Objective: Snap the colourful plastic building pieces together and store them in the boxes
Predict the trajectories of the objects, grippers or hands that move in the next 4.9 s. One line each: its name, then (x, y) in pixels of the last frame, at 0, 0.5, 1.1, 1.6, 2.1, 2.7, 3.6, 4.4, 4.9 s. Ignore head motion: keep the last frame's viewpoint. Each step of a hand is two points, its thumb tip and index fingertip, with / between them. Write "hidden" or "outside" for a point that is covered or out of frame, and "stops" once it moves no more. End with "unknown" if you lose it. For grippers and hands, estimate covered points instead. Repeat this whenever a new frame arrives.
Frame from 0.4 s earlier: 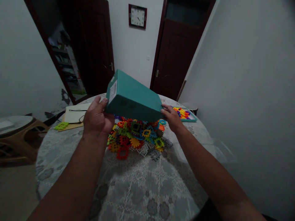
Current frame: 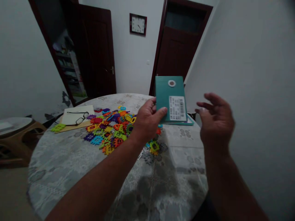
teal cardboard box: (171, 100) (212, 119) (202, 117) (195, 121) (187, 128) (187, 129) (182, 126) (183, 129) (183, 129)
pile of colourful building pieces: (115, 129) (115, 129) (115, 129) (115, 129) (115, 129) (115, 129) (125, 125) (109, 134) (110, 136)
right hand: (197, 112)/(204, 96) (188, 139)/(186, 131) (190, 128)/(189, 127) (203, 132)/(202, 133) (197, 137)/(196, 139) (187, 141)/(186, 138) (184, 138)/(181, 138) (164, 145)/(160, 137) (130, 163)/(124, 154)

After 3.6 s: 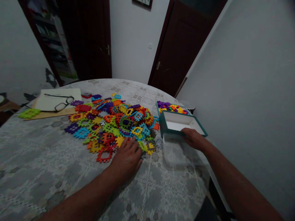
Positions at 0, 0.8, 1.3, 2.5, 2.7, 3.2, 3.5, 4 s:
pile of colourful building pieces: (115, 125) (118, 128) (119, 129) (114, 125) (117, 124) (120, 122) stops
left hand: (141, 159)/(141, 154) (138, 152)/(138, 151) (61, 125)/(61, 118) (98, 136)/(99, 128) (114, 141)/(115, 131) (126, 128)/(124, 121) (133, 119)/(128, 114) (139, 113)/(131, 113)
right hand: (184, 137)/(181, 136) (163, 146)/(159, 136) (122, 164)/(115, 154) (126, 150)/(121, 146) (133, 145)/(129, 137) (135, 146)/(134, 136) (135, 148)/(133, 136) (132, 150)/(131, 137)

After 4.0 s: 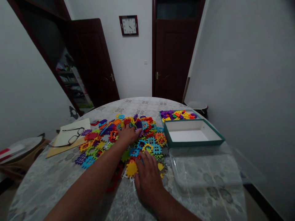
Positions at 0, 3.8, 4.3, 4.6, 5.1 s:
shallow teal box lid: (181, 115) (175, 106) (155, 114) (147, 110) (133, 107)
pile of colourful building pieces: (124, 141) (120, 148) stops
left hand: (141, 129)/(135, 130) (131, 158)/(126, 145) (134, 159)/(121, 142) (134, 159)/(123, 142) (132, 157)/(119, 142)
right hand: (139, 173)/(135, 159) (200, 103)/(201, 99) (182, 105)/(180, 100) (178, 99)/(175, 97) (166, 87)/(166, 89)

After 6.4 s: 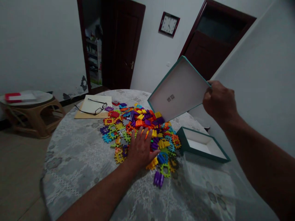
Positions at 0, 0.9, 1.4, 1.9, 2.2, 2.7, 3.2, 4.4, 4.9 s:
shallow teal box lid: (179, 91) (210, 93) (198, 112) (191, 122) (189, 122) (183, 121) (186, 123) (190, 126) (190, 126)
left hand: (158, 149)/(152, 131) (153, 144)/(147, 130) (151, 145)/(148, 130) (151, 146)/(149, 130) (151, 146)/(149, 132) (150, 146)/(149, 133) (150, 146)/(147, 133) (139, 135)/(136, 126) (141, 137)/(135, 129)
right hand: (209, 90)/(204, 85) (239, 104)/(242, 95) unknown

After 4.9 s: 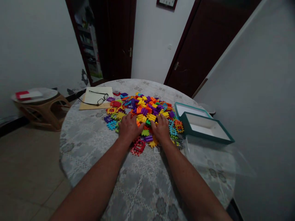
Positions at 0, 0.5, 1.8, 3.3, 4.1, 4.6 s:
pile of colourful building pieces: (142, 118) (144, 117) (148, 122) (150, 119) stops
left hand: (143, 123)/(137, 117) (146, 124)/(142, 119) (152, 136)/(153, 135) (145, 138)/(146, 131) (145, 128)/(147, 126) (150, 131)/(151, 130)
right hand: (152, 121)/(156, 115) (149, 121)/(148, 116) (163, 139)/(162, 129) (152, 149)/(153, 135) (168, 135)/(166, 129) (174, 133)/(170, 128)

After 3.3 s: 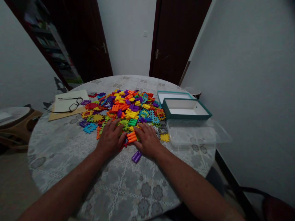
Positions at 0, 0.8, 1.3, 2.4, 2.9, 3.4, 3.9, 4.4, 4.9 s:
purple tube building piece: (136, 157) (136, 157) (136, 157) (133, 160) (145, 133) (141, 134) (149, 128) (149, 128) (141, 130)
purple tube building piece: hidden hidden hidden (114, 116) (123, 125) (138, 134) (150, 126) (149, 127) (141, 130)
orange tube building piece: (132, 138) (132, 138) (132, 138) (132, 138) (132, 138) (132, 138) (141, 143) (139, 142) (141, 136)
left hand: (126, 133)/(126, 126) (122, 124)/(125, 121) (127, 126)/(129, 124) (118, 118)/(116, 115) (130, 128)/(130, 124) (139, 137)/(137, 137) (142, 146)/(141, 142) (139, 143)/(140, 141) (139, 135)/(138, 136)
right hand: (135, 142)/(134, 129) (148, 125)/(146, 119) (152, 121)/(149, 118) (137, 163)/(129, 162) (141, 134)/(140, 131) (137, 137)/(135, 133) (150, 122)/(151, 123) (149, 124)/(149, 125) (144, 127)/(140, 130)

